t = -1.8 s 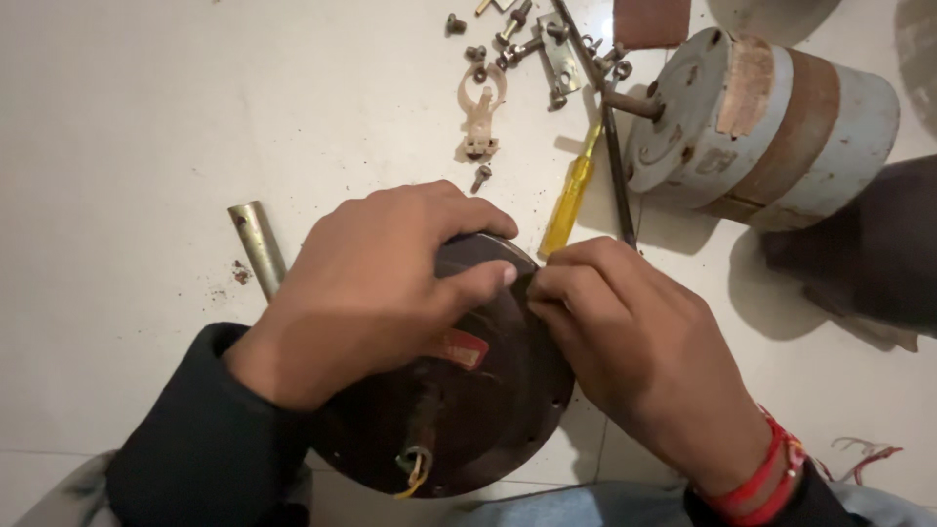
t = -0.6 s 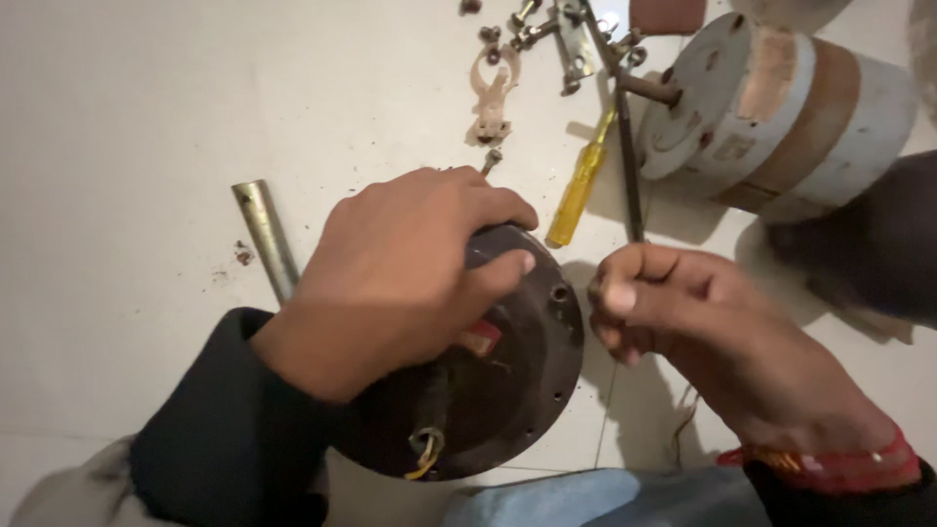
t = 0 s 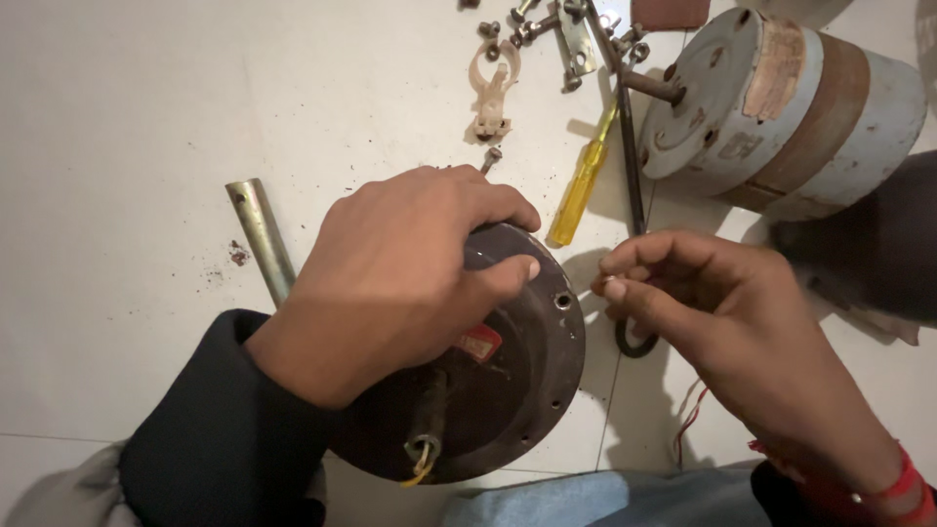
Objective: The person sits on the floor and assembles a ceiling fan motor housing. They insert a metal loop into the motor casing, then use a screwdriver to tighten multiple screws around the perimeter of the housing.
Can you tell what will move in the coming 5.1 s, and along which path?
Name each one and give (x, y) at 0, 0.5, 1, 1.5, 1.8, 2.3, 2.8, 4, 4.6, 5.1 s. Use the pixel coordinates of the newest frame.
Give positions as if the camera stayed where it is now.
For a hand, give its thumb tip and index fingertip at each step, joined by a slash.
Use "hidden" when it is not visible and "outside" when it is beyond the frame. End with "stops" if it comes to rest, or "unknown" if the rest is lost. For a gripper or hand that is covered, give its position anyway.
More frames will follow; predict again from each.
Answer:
small silver screw: (603, 283) (600, 289) (602, 294) (575, 302) (572, 299) (564, 294) (566, 299) stops
left hand: (524, 267)/(517, 241) (523, 275)/(510, 237) (525, 265)/(513, 231) (523, 267)/(511, 233) (525, 266)/(513, 232) (524, 262)/(511, 232) (533, 260)/(518, 226) (531, 265)/(516, 225) stops
right hand: (621, 288)/(608, 269) (610, 302)/(599, 282) (618, 305)/(601, 288) (596, 315)/(579, 297) (589, 312)/(571, 290) (571, 310)/(575, 293) (578, 314)/(578, 292) (574, 315)/(593, 305) (574, 320)/(586, 304) (565, 322)/(590, 284)

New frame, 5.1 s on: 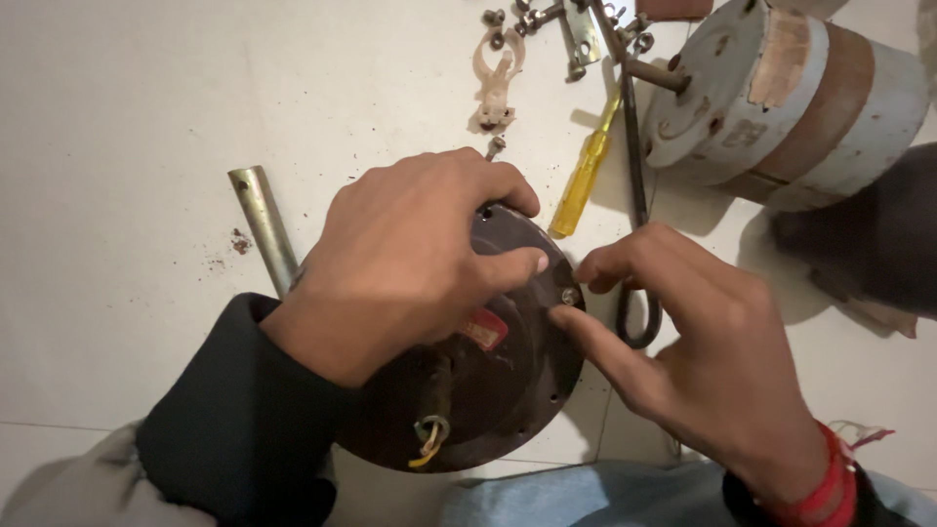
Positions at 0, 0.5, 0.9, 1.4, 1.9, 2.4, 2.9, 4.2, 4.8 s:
dark round fan motor housing: (445, 335) (449, 336) (446, 335) (452, 334) (449, 330) (456, 327) (476, 279) (479, 246) (468, 266)
dark loop-handled metal screwdriver: (637, 180) (637, 180) (637, 180) (637, 180) (637, 180) (637, 180) (637, 180) outside (725, 305)
left hand: (530, 263)/(512, 215) (530, 266)/(513, 222) (535, 261)/(516, 209) (533, 260)/(517, 213) (534, 258)/(511, 212) (546, 254)/(528, 209) (553, 206)/(541, 162) (553, 191)/(557, 133) (555, 228)/(563, 187)
right hand: (565, 316)/(590, 278) (578, 316)/(579, 294) (575, 311)/(589, 303) (583, 314)/(587, 290) (580, 303)/(588, 293) (587, 302)/(591, 286) (626, 228)/(666, 195) outside outside/(868, 296)

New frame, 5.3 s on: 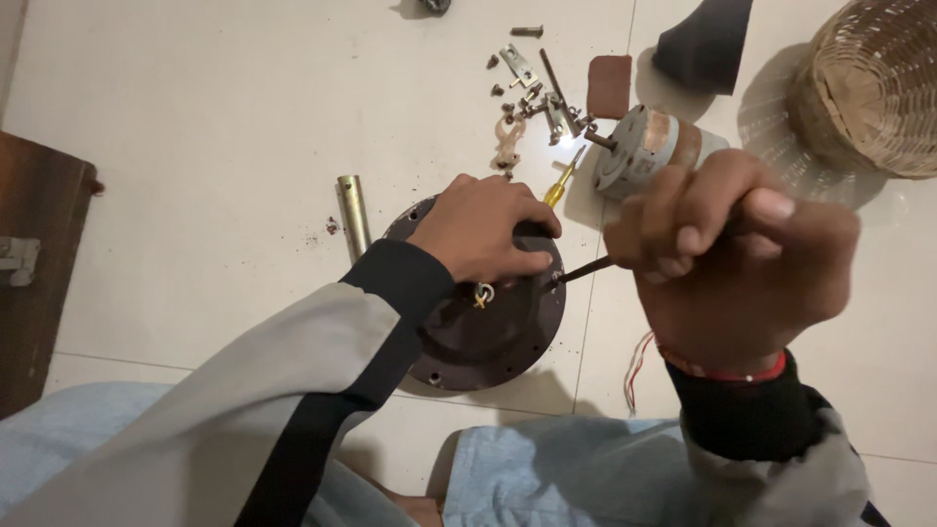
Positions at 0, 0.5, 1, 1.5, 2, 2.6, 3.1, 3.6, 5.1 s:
dark round fan motor housing: (471, 293) (471, 293) (474, 292) (472, 293) (472, 294) (473, 292) (470, 277) stops
dark loop-handled metal screwdriver: (637, 252) (651, 242) (664, 232) (672, 227) (674, 228) (655, 232) (644, 274) (624, 236) (632, 262)
left hand: (546, 263)/(549, 234) (545, 262)/(550, 234) (550, 268)/(551, 236) (558, 281)/(548, 239) (559, 282)/(548, 244) (559, 277)/(551, 241) (550, 261)/(548, 228) (552, 266)/(550, 232) (544, 248)/(546, 226)
right hand: (786, 190)/(711, 257) (826, 169)/(738, 236) (834, 171)/(749, 230) (862, 155)/(772, 217) (867, 155)/(784, 217) (814, 156)/(718, 224) (694, 260)/(633, 266) (671, 206)/(657, 190) (662, 318)/(650, 243)

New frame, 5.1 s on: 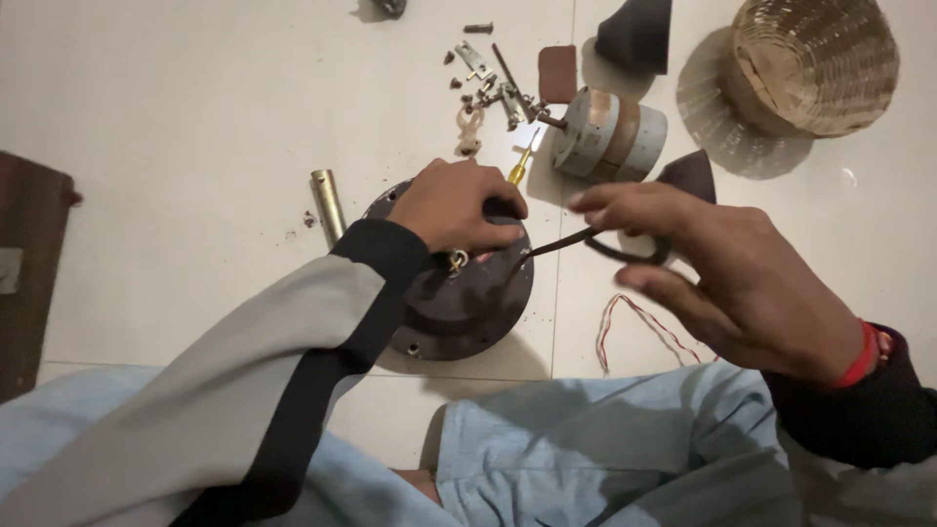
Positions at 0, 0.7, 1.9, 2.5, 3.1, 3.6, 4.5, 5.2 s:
dark loop-handled metal screwdriver: (593, 233) (600, 252) (614, 240) (599, 242) (614, 253) (611, 208) (599, 232) (597, 232)
right hand: (624, 281)/(607, 213) (590, 207)/(616, 154) (645, 250)/(659, 185) (620, 199)/(616, 162) (668, 275)/(611, 232) (613, 198)/(651, 190) (603, 226)/(617, 200) (634, 282)/(606, 210)

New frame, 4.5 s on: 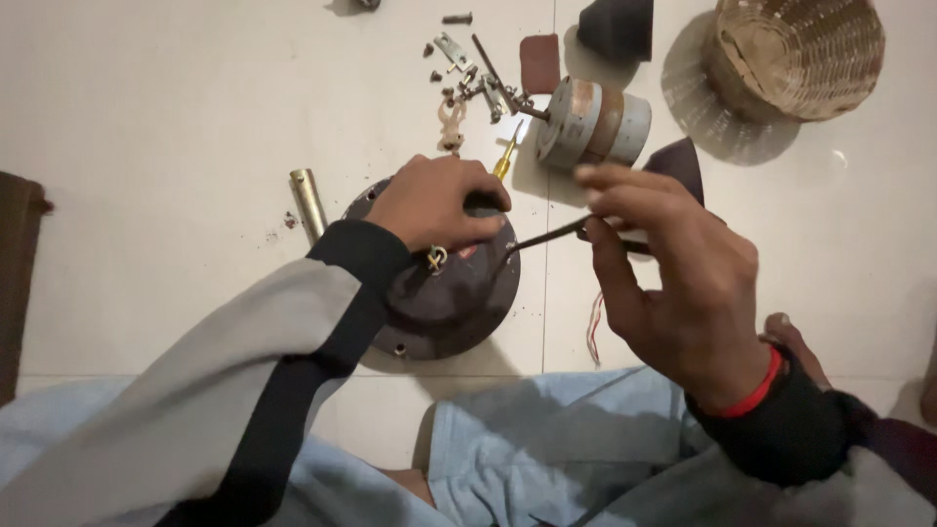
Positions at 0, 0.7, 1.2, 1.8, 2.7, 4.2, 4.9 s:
dark loop-handled metal screwdriver: (586, 224) (585, 224) (586, 247) (599, 236) (605, 231) (541, 245) (568, 241)
right hand: (590, 219)/(603, 192) (623, 274)/(593, 201) (575, 251)/(604, 203) (602, 202)/(642, 158) (623, 255)/(628, 175) (581, 266)/(584, 254) (624, 264)/(628, 241)

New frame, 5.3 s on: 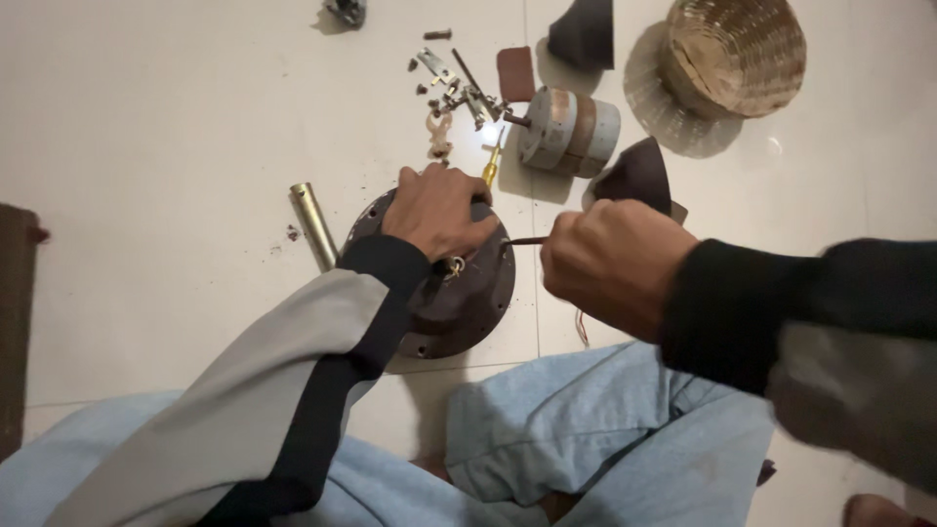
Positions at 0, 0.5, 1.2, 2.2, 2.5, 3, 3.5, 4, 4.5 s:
dark round fan motor housing: (432, 272) (430, 258) (433, 262) (430, 264) (432, 272) (443, 288) (447, 295) stops
dark loop-handled metal screwdriver: (542, 240) (548, 225) (545, 237) (494, 193) (497, 204) (516, 222) (520, 224) stops
small silver screw: (505, 242) (505, 244) (505, 246) (495, 225) stops
left hand: (490, 221)/(480, 211) (489, 210)/(481, 197) (496, 213)/(485, 197) (450, 181)/(459, 170) (453, 195)/(461, 187) (466, 208)/(472, 200) (470, 210)/(473, 198) (471, 209)/(472, 204) (472, 212)/(475, 206)
right hand: (578, 257)/(597, 252) (588, 228)/(587, 221) (572, 238)/(567, 241) (524, 215)/(520, 201) (517, 187)/(510, 176) (492, 96)/(490, 98) (482, 112)/(461, 107) (530, 109)/(510, 104) (528, 103)/(511, 93)

